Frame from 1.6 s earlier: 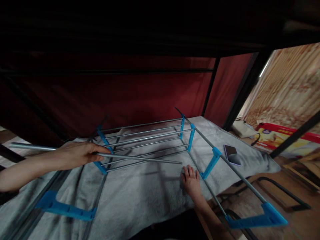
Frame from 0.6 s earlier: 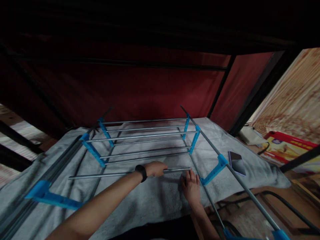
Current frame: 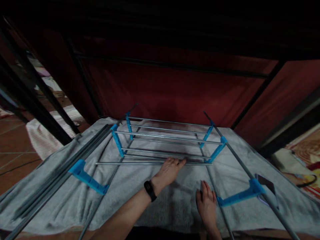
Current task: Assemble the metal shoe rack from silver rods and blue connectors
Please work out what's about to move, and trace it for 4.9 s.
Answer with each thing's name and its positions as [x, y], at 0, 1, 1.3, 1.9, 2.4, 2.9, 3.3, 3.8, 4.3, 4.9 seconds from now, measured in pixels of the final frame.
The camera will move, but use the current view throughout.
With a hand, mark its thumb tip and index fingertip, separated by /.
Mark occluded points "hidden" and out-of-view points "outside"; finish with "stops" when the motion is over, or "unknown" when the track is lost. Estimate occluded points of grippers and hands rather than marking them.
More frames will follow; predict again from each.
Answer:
silver metal rod: [153, 164] [156, 152] [156, 152] [156, 152] [157, 146] [156, 147] [157, 148] [159, 149] [161, 151] [159, 149]
left hand: [176, 168]/[185, 161] [185, 153]/[189, 149] [185, 152]/[189, 149] [185, 153]/[189, 149] [183, 150]/[189, 147] [185, 150]/[189, 146] [184, 151]/[188, 149] [178, 153]/[183, 149] [157, 152]/[161, 149] [152, 153]/[157, 145]
right hand: [198, 192]/[201, 182] [198, 191]/[198, 181] [198, 190]/[198, 181] [198, 190]/[197, 181] [198, 190]/[197, 181] [203, 175]/[202, 169] [195, 153]/[192, 152] [192, 149]/[191, 150] [193, 152]/[194, 151] [180, 146]/[180, 146]

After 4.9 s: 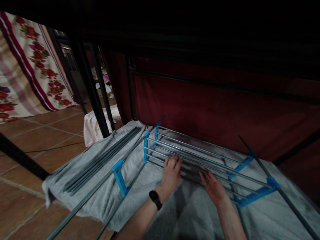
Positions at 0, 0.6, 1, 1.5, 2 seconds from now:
left hand: [177, 168]/[183, 161] [136, 139]/[143, 142] [141, 136]/[148, 146] unknown
right hand: [208, 170]/[208, 169] [209, 172]/[208, 171] [209, 172]/[208, 171] [207, 173]/[203, 173] [175, 166]/[171, 160]

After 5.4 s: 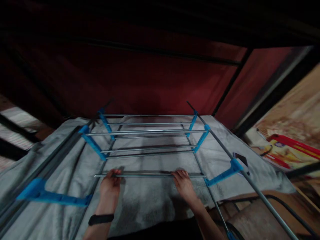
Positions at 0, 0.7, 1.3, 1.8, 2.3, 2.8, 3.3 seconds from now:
silver metal rod: [150, 176] [158, 185] [157, 190] [156, 190] [156, 198] [154, 207] [153, 203]
left hand: [116, 173]/[114, 171] [115, 192]/[115, 192] [110, 195]/[112, 195] [109, 195]/[107, 197] [108, 197]/[103, 198] [109, 198]/[103, 198] [105, 198]/[104, 201]
right hand: [176, 178]/[172, 176] [180, 187]/[176, 181] [179, 192]/[175, 185] [182, 190]/[174, 186] [186, 199]/[176, 196] [188, 209]/[177, 206] [183, 208]/[175, 202]

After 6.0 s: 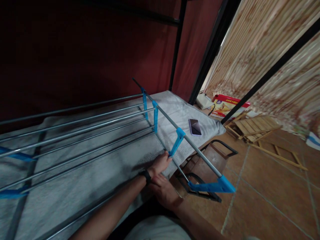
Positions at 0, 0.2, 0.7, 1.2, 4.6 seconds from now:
silver metal rod: hidden [122, 191] [116, 193] [115, 193] [116, 188]
right hand: [152, 188]/[146, 187] [175, 169]/[171, 168] [172, 162]/[169, 153] [171, 162]/[169, 153] [168, 146]/[170, 146]

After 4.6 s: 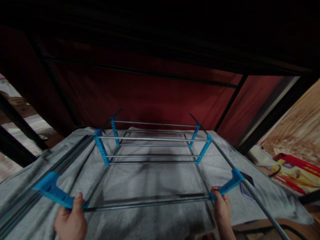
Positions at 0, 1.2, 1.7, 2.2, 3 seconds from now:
silver metal rod: [153, 203] [160, 197] [167, 196] stops
metal shoe rack frame with blue connectors: [153, 159] [158, 156] [161, 154] [164, 158] [167, 157]
right hand: [214, 189]/[214, 189] [212, 187]/[211, 186] [211, 193]/[216, 188] [222, 180]/[219, 174] [223, 176]/[218, 171]

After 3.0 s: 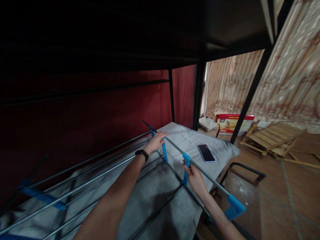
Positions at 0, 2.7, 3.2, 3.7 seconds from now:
silver metal rod: [153, 219] [165, 208] [158, 212] [155, 215]
metal shoe rack frame with blue connectors: [130, 183] [138, 173] [135, 175] [133, 175]
left hand: [164, 141]/[169, 136] [162, 139]/[162, 140] [160, 137]/[162, 138] [166, 133]/[164, 138]
right hand: [184, 166]/[181, 162] [166, 144]/[167, 147] [165, 142]/[168, 147] [170, 145]/[172, 151]

